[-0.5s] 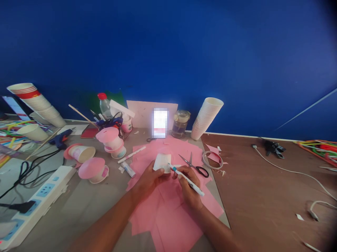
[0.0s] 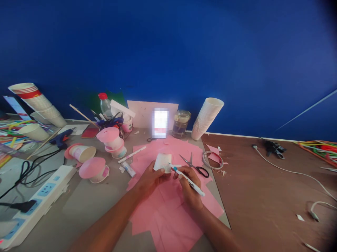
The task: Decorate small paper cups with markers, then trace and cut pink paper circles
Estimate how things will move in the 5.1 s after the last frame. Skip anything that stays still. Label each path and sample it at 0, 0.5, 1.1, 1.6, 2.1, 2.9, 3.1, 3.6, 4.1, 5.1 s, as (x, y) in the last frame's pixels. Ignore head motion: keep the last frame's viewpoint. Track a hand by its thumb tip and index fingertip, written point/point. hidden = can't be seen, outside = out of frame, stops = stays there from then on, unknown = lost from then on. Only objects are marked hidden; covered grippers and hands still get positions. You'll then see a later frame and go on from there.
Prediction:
right hand: (180, 173)/(178, 173) (182, 173)/(179, 172) (181, 173)/(179, 170) (181, 173)/(179, 170) (181, 173)/(179, 171) (182, 171)/(178, 167) stops

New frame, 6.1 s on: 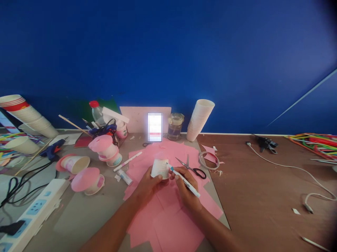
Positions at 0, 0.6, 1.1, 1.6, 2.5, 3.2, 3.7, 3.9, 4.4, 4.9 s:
white marker with teal band: (184, 181) (186, 181) (185, 181) (185, 181) (186, 181) (186, 181) (187, 182) (187, 182) (177, 177) (176, 175)
left hand: (163, 175)/(165, 168) (161, 173)/(165, 166) (161, 173)/(164, 164) (161, 173)/(164, 164) (161, 173)/(164, 165) (162, 173)/(164, 165) (161, 173)/(164, 166) (161, 173)/(164, 165) (150, 172)/(165, 166) (155, 182)/(167, 168)
right hand: (177, 175)/(173, 171) (179, 175)/(175, 172) (177, 175)/(173, 172) (177, 175)/(173, 172) (178, 175)/(174, 173) (178, 175)/(174, 173) (180, 175)/(177, 172) (180, 175)/(177, 171) (173, 178)/(172, 164) (173, 180)/(171, 164)

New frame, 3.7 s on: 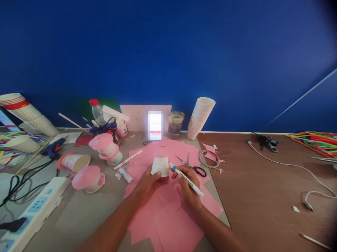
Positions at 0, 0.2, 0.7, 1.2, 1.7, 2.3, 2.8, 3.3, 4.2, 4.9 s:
small white paper cup with pink trim: (160, 166) (160, 166) (156, 163) (161, 171) (159, 160) (170, 163) (169, 163) (165, 163) stops
white marker with teal band: (187, 180) (187, 180) (177, 175) (176, 173) (180, 175) (184, 173) (179, 172) (175, 171) (175, 172) (179, 174)
left hand: (161, 171)/(164, 164) (161, 171)/(164, 163) (150, 170)/(165, 165) (155, 180)/(167, 167) (155, 167)/(160, 163) (157, 168)/(159, 164) (150, 171)/(154, 165) (137, 163)/(139, 157) (129, 165)/(127, 162) (128, 167)/(128, 163)
right hand: (180, 173)/(177, 170) (180, 173)/(177, 169) (173, 176)/(172, 163) (173, 178)/(171, 162) (172, 177)/(172, 165) (181, 173)/(178, 168) (180, 174)/(173, 169) (178, 173)/(171, 167) stops

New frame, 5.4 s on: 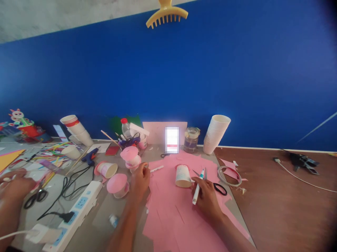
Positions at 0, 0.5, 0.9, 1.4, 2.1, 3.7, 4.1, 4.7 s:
white marker with teal band: (199, 188) (199, 188) (198, 186) (198, 187) (199, 186) (218, 188) (210, 192) (200, 198)
white marker with pink band: (153, 171) (153, 171) (153, 171) (153, 171) (153, 169) (209, 184) (203, 187) (194, 192)
small glue tube: (114, 221) (114, 221) (127, 204) (154, 185) (156, 182) stops
left hand: (148, 168)/(148, 165) (164, 159)/(167, 154) (112, 217)/(126, 203) (147, 189)/(150, 188) (146, 173)/(150, 173) (170, 182)/(176, 187) (172, 183)/(173, 178) (175, 182)/(178, 181)
right hand: (195, 186)/(191, 180) (194, 186)/(191, 179) (195, 185)/(191, 179) (195, 185)/(191, 179) (196, 185)/(193, 178) (214, 178)/(207, 180) unknown

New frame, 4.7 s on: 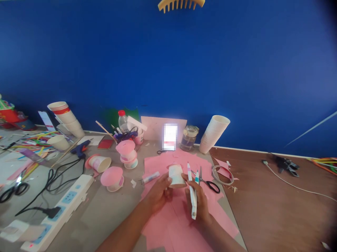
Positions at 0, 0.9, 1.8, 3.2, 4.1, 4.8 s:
small white paper cup with pink trim: (176, 175) (170, 177) stops
white marker with teal band: (196, 195) (194, 212) stops
white marker with pink band: (192, 189) (187, 204) stops
left hand: (172, 178)/(175, 178) (178, 182)/(173, 178) stops
right hand: (187, 190)/(188, 182) (185, 208)/(181, 198) stops

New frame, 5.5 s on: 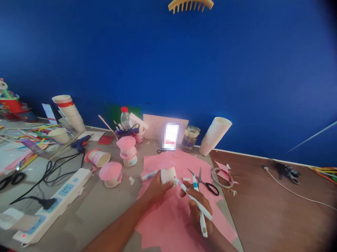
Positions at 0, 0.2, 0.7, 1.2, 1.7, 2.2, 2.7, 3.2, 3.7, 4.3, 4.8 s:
right hand: (192, 201)/(187, 193) (193, 202)/(188, 190) (189, 199)/(185, 191) (189, 199)/(185, 191) (189, 199)/(184, 190) (188, 198)/(184, 189) (187, 200)/(182, 191) (188, 200)/(183, 190) (187, 200)/(183, 191) (187, 200)/(183, 191) (185, 204)/(181, 194)

